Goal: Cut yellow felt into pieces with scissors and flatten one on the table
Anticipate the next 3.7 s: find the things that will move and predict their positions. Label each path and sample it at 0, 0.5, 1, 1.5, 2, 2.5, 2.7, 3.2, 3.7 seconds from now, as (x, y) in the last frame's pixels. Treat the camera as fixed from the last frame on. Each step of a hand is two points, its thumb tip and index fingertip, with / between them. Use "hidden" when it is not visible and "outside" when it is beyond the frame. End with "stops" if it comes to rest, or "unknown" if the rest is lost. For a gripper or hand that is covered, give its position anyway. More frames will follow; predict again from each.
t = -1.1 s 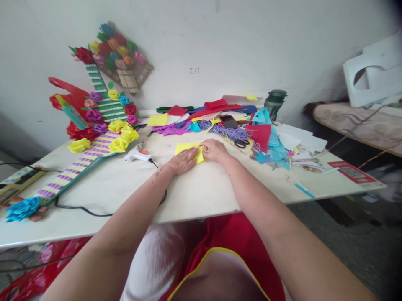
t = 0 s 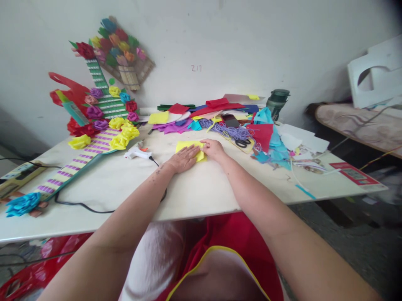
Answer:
left hand: (196, 158)/(199, 150) (195, 157)/(199, 149) (195, 157)/(199, 150) (195, 158)/(199, 150) (195, 159)/(199, 150) (196, 158)/(200, 151) (196, 158)/(200, 151) (195, 158)/(199, 149) (167, 138)/(171, 135)
right hand: (203, 148)/(199, 142) (202, 149)/(199, 142) (202, 149)/(199, 142) (203, 149)/(199, 142) (203, 148)/(198, 143) (204, 149)/(199, 145) (207, 148)/(203, 145) (192, 152)/(194, 142) unknown

